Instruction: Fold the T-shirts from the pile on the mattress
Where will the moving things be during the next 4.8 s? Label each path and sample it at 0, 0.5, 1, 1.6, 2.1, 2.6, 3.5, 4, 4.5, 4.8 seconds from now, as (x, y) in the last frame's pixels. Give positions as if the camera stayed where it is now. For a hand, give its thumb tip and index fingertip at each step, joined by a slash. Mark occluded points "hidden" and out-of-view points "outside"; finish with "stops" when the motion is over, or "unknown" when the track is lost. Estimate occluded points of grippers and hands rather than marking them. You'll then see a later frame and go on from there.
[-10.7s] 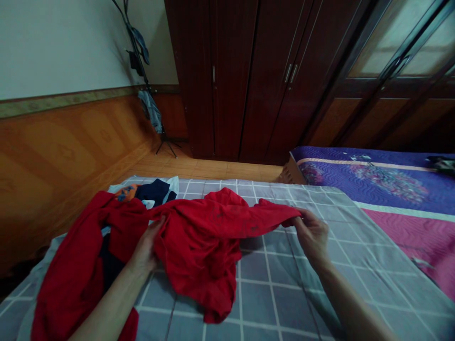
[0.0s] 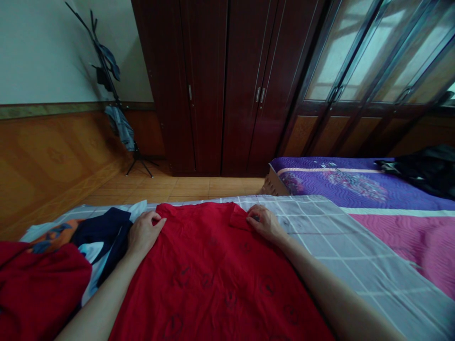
red T-shirt with cartoon eyes: (213, 286) (213, 286) (216, 284) (217, 276) (216, 271) (213, 274) (219, 274) (221, 271) (218, 274) (216, 275)
left hand: (164, 218)/(159, 219) (161, 218)/(158, 221) (151, 213)/(150, 217) (160, 206)/(160, 211) (158, 208)/(158, 206) (156, 210)/(155, 208) (160, 207)/(159, 205) (156, 213)/(152, 219) (160, 210)/(157, 213) (166, 208)/(161, 203)
right hand: (248, 219)/(246, 222) (253, 212)/(252, 215) (271, 206)/(271, 210) (260, 203)/(260, 202) (265, 203)/(267, 204) (251, 209)/(256, 212) (264, 199)/(265, 204) (266, 198)/(269, 201) (264, 196)/(267, 200) (260, 198)/(261, 199)

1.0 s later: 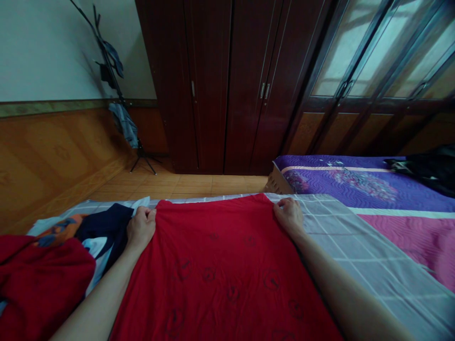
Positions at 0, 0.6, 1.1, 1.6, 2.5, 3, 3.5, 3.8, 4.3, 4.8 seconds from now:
red T-shirt with cartoon eyes: (219, 282) (220, 275) (219, 269) (216, 272) (222, 272) (224, 269) (220, 273) stops
left hand: (154, 209)/(153, 213) (163, 202)/(163, 207) (161, 204)/(161, 203) (159, 206)/(158, 205) (163, 204)/(162, 201) (159, 210)/(155, 216) (163, 207)/(160, 210) (169, 205)/(164, 199) (156, 212)/(163, 200) (167, 208)/(167, 206)
right hand: (276, 205)/(275, 209) (264, 202)/(264, 201) (270, 202)/(271, 202) (255, 208)/(260, 211) (268, 197)/(269, 202) (270, 196)/(273, 200) (268, 194)/(271, 198) (265, 197)/(265, 197) (267, 193)/(270, 202) (262, 197)/(267, 206)

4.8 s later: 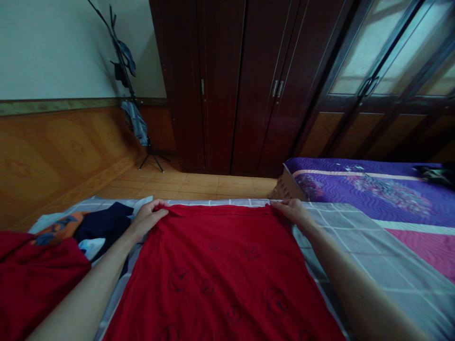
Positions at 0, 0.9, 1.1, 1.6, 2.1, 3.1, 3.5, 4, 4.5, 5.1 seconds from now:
left hand: (169, 210)/(169, 208) (163, 210)/(162, 210) (164, 210)/(163, 211) (166, 203)/(164, 203) (161, 205)/(160, 199) (163, 206)/(164, 204) (164, 207)/(164, 203) (167, 205)/(166, 200) (184, 216)/(185, 206) (192, 226)/(190, 208)
right hand: (272, 204)/(277, 214) (271, 212)/(274, 216) (269, 210)/(271, 215) (276, 204)/(276, 206) (285, 204)/(282, 204) (286, 208)/(290, 215) (292, 210)/(297, 216) (277, 207)/(274, 209) (246, 221)/(245, 210) (253, 216)/(256, 202)

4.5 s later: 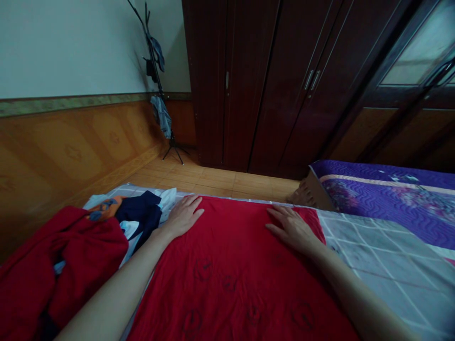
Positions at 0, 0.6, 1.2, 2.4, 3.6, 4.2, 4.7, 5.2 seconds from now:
red T-shirt with cartoon eyes: (240, 286) (243, 284) (243, 331) (239, 327) outside outside outside outside
left hand: (205, 211)/(206, 201) (212, 223)/(211, 204) (183, 272)/(184, 241) (160, 321)/(169, 280) (158, 323)/(166, 280) (157, 322)/(166, 277) (157, 320)/(166, 274) (157, 320)/(166, 273)
right hand: (268, 226)/(266, 213) (274, 221)/(278, 206) (308, 266)/(302, 245) (341, 272)/(338, 277) outside unknown

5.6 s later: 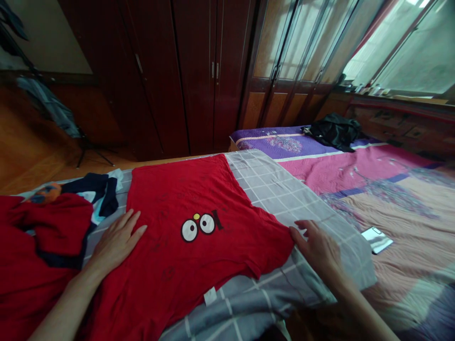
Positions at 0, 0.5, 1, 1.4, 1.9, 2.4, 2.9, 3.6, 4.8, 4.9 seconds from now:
left hand: (143, 226)/(138, 213) (106, 262)/(109, 243) (30, 316)/(44, 311) (77, 305)/(76, 295) outside/(49, 317) (155, 294)/(175, 262) (138, 252)/(152, 240) (124, 248)/(115, 258) (128, 246)/(121, 252) (124, 243)/(115, 254)
right hand: (291, 228)/(293, 226) (262, 267)/(258, 259) outside/(150, 331) (142, 336)/(147, 332) outside/(128, 340) outside outside (165, 317)/(152, 299) (160, 338)/(143, 330) (162, 333)/(142, 329)

